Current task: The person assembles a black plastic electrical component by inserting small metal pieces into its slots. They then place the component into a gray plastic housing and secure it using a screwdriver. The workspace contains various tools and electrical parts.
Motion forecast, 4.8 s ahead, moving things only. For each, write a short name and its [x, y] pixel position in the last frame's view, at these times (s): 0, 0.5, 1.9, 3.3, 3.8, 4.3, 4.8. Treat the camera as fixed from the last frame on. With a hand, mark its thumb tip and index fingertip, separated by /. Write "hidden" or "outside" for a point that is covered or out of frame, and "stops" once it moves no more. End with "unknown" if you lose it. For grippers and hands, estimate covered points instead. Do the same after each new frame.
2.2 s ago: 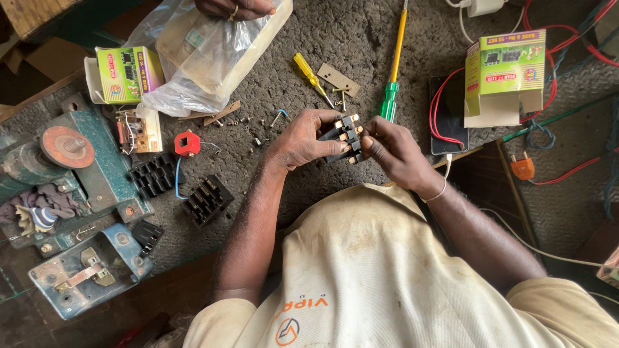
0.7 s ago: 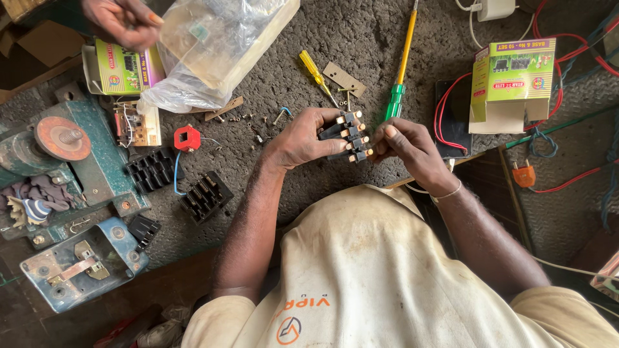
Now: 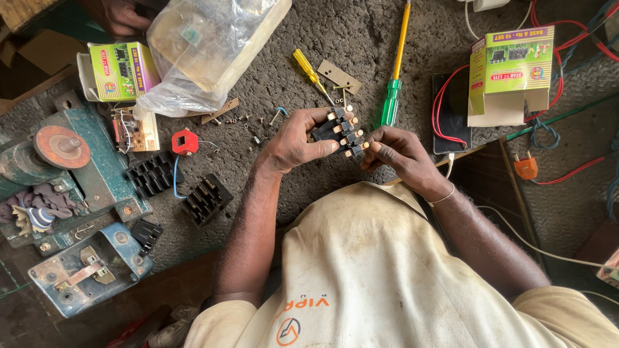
black contact carrier with metal frame: [344, 132] [344, 132] [347, 131] [348, 141] [346, 142] [346, 141] [345, 146]
left hand: [333, 148]/[350, 118] [335, 146]/[351, 122] [343, 155]/[349, 109] [351, 154]/[356, 128] [348, 155]/[349, 135] [347, 153]/[352, 137] [340, 158]/[348, 142]
right hand: [375, 145]/[369, 151] [374, 144]/[367, 149] [378, 132]/[365, 129] [371, 145]/[367, 146] [369, 145]/[367, 148] [368, 151]/[369, 149] [393, 120]/[389, 119]

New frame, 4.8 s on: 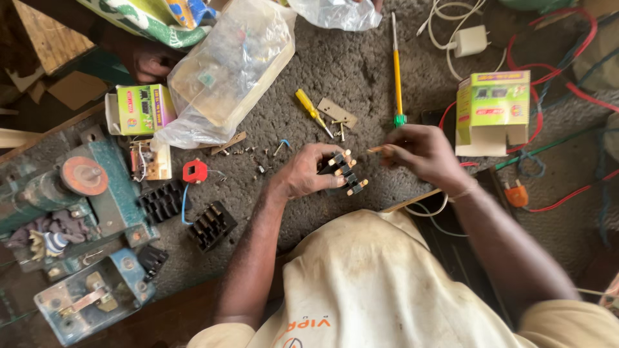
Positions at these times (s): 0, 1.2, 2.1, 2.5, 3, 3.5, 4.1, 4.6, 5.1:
black contact carrier with metal frame: [343, 172] [356, 183] [353, 176] [349, 176] [351, 177] [350, 174] [350, 176] [348, 171] [346, 169]
left hand: [339, 183]/[346, 168] [353, 192]/[358, 169] [351, 186]/[354, 167] [348, 187]/[350, 173] [350, 187]/[352, 175] [351, 186]/[353, 172] [352, 187]/[353, 173] [349, 183]/[353, 168] [348, 179]/[349, 165]
right hand: [387, 148]/[384, 148] [374, 88]/[361, 80] [385, 104]/[377, 89] [389, 102]/[384, 85] [388, 102]/[383, 86] [391, 101]/[386, 86] [394, 100]/[389, 85] [393, 99]/[387, 84] [390, 103]/[384, 89]

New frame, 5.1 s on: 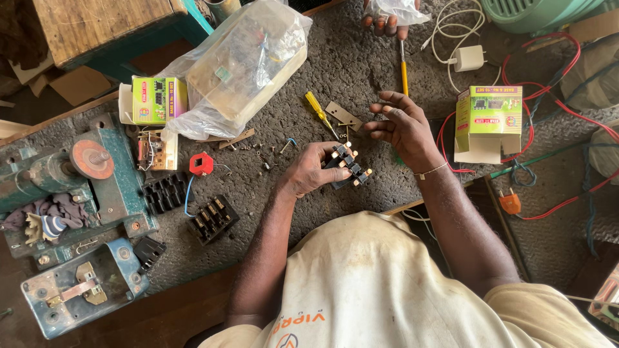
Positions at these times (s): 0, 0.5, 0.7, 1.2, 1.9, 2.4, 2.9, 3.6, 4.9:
black contact carrier with metal frame: [346, 165] [346, 166] [346, 165] [346, 166] [339, 152] [345, 151] [340, 154] stops
small clear plastic parts bag: [397, 11] [397, 11] [397, 11] [397, 11] [380, 37] [378, 34] [387, 34] stops
left hand: [348, 175]/[348, 163] [348, 176]/[351, 161] [348, 175]/[351, 161] [347, 175]/[350, 161] [338, 159]/[342, 147] [344, 159]/[346, 143] [342, 163]/[347, 151] stops
right hand: [389, 107]/[383, 95] [388, 107]/[382, 95] [386, 105]/[380, 94] outside [404, 50]/[391, 39] [377, 33]/[378, 30] [420, 88]/[420, 88] [372, 154]/[367, 150] [367, 157]/[367, 155]

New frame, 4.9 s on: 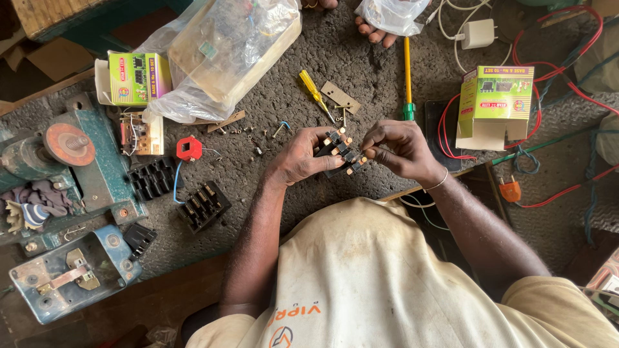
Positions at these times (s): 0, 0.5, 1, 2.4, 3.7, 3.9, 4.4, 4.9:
right hand: [366, 153]/[367, 151] [373, 144]/[374, 143] [367, 144]/[366, 143] [376, 143]/[372, 147] [366, 152]/[362, 151] [374, 145]/[370, 140] [365, 147]/[361, 150] [367, 151]/[360, 153]

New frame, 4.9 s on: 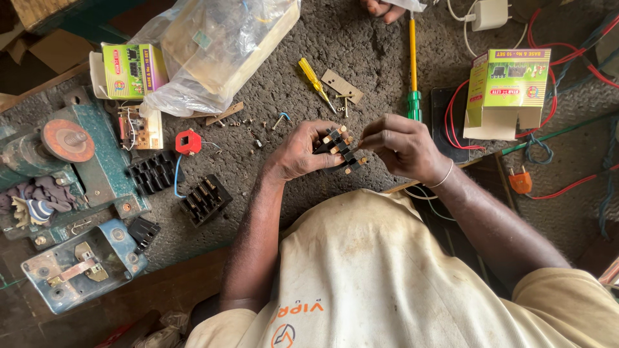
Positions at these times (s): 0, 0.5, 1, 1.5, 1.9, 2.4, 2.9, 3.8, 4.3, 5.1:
black contact carrier with metal frame: [339, 148] [337, 148] [340, 148] [342, 146] [341, 149] [340, 151] [343, 151] [346, 154] [345, 151] [331, 134]
left hand: [339, 162]/[344, 139] [334, 161]/[341, 144] [339, 161]/[344, 144] [341, 160]/[349, 139] [341, 163]/[355, 136] [338, 164]/[351, 136] [339, 163]/[351, 136] [339, 163]/[354, 137] [341, 163]/[352, 132] [327, 146]/[341, 120]
right hand: [369, 145]/[361, 147] [372, 146]/[366, 144] [369, 150]/[364, 144] [370, 153]/[363, 146] [371, 154]/[365, 154] [369, 150]/[364, 154] [369, 152]/[366, 149] [363, 156]/[370, 161] [363, 157]/[364, 161] [344, 168]/[348, 131]

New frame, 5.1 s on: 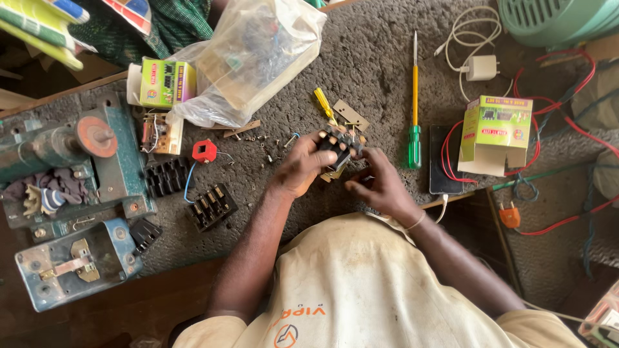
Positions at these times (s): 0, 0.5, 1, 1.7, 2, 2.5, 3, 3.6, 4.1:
black contact carrier with metal frame: [339, 151] [324, 153] [331, 177] [337, 168] [335, 157] [337, 160] [339, 168] [368, 135] [401, 75]
left hand: [337, 158]/[349, 138] [315, 136]/[305, 124] [320, 168]/[309, 161] [326, 171]/[318, 160] [323, 158]/[312, 152] [327, 163]/[327, 165] [333, 168]/[332, 161] [344, 166]/[335, 140] [303, 187]/[296, 172]
right hand: [347, 184]/[353, 151] [338, 179]/[342, 165] [361, 192]/[359, 172] [370, 169]/[362, 150] [361, 176]/[359, 146] [341, 172]/[345, 148] [367, 164]/[360, 139] [393, 135]/[391, 122] [407, 76]/[418, 62]

